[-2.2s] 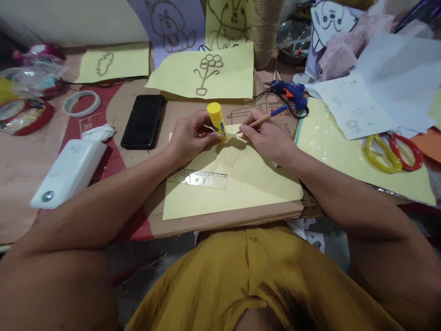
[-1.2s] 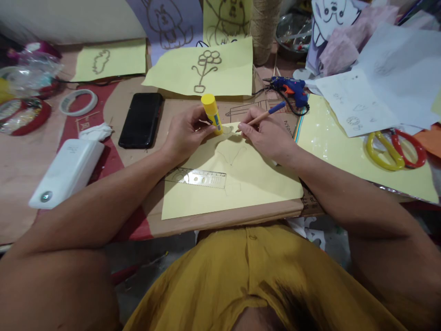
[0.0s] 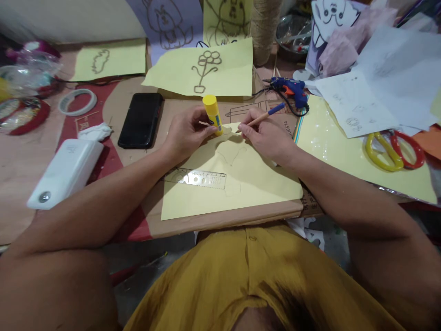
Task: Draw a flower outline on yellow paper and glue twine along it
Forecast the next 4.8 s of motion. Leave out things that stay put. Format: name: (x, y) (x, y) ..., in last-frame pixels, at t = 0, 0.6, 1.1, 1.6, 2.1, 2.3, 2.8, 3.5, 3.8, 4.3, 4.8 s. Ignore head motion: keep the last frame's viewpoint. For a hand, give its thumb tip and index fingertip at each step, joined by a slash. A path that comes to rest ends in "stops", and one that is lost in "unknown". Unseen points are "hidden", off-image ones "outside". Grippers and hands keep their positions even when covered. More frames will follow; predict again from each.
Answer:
wooden pencil with blue cap: (260, 119) (261, 119) (260, 118) (259, 119) (260, 118) (263, 116) (260, 119) (258, 122) (250, 120) (241, 117) (240, 117)
right hand: (238, 125)/(244, 131) (237, 125)/(244, 131) (238, 125)/(244, 131) (236, 125)/(244, 130) (237, 125)/(243, 131) (236, 122)/(243, 127) (237, 121)/(241, 127) (235, 122)/(240, 128) (230, 122)/(236, 127) (230, 122)/(230, 126) (228, 123)/(229, 127)

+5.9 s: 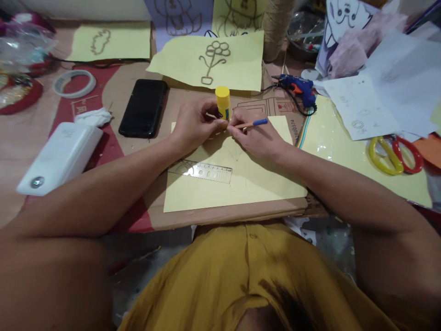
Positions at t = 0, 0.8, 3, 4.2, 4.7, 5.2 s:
yellow glue stick: (224, 104) (224, 106) (228, 97) (203, 85) stops
wooden pencil with blue cap: (247, 125) (259, 84) (236, 149) (248, 125) (246, 125) (267, 114)
left hand: (227, 122)/(225, 115) (229, 124)/(226, 118) (232, 126)/(226, 114) (212, 107)/(204, 98) unknown
right hand: (227, 128)/(233, 131) (233, 98)/(241, 102) (224, 140)/(220, 146) (224, 123)/(235, 129) (217, 127)/(231, 130) (239, 113)/(245, 119)

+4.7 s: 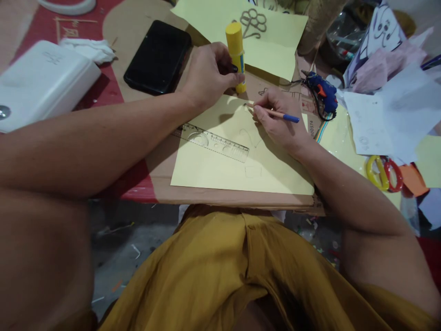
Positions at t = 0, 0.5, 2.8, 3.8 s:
yellow glue stick: (237, 57) (237, 59) hidden (257, 84)
wooden pencil with blue cap: (273, 112) (301, 105) (295, 123) (296, 123)
right hand: (244, 105)/(254, 114) (273, 97)/(275, 106) (271, 115)/(277, 122) (273, 114)/(277, 123)

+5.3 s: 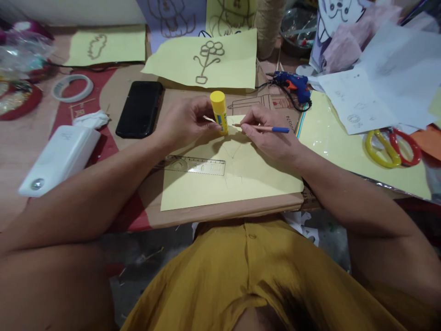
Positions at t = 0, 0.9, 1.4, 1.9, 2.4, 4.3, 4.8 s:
yellow glue stick: (220, 112) (220, 113) (210, 101) (217, 109) (219, 112) hidden (221, 113)
wooden pencil with blue cap: (261, 128) (261, 128) (261, 128) (261, 127) (261, 128) (254, 127) (252, 128)
thin wooden toothpick: (211, 120) (212, 121) (202, 112) (208, 117) (210, 119) hidden (210, 121)
left hand: (226, 131)/(223, 120) (231, 135)/(224, 122) (225, 124)/(217, 111) (228, 131)/(221, 117) (228, 134)/(223, 120) unknown

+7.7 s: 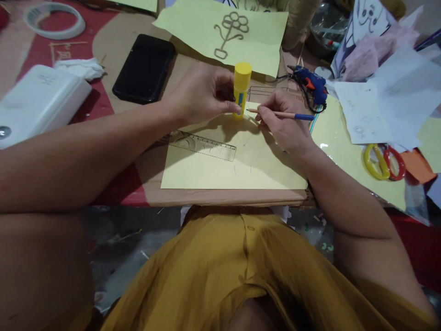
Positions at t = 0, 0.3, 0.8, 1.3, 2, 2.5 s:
wooden pencil with blue cap: (280, 114) (280, 115) (283, 105) (277, 110) (274, 101) (264, 64)
left hand: (246, 118)/(242, 104) (250, 122)/(242, 105) (245, 118)/(244, 109) (242, 120)/(239, 110) (243, 116)/(238, 109) (237, 119)/(242, 106)
right hand: (256, 109)/(260, 116) (257, 111)/(260, 117) (252, 105)/(259, 110) (253, 107)/(258, 114) (244, 105)/(252, 110) (240, 98)/(240, 92)

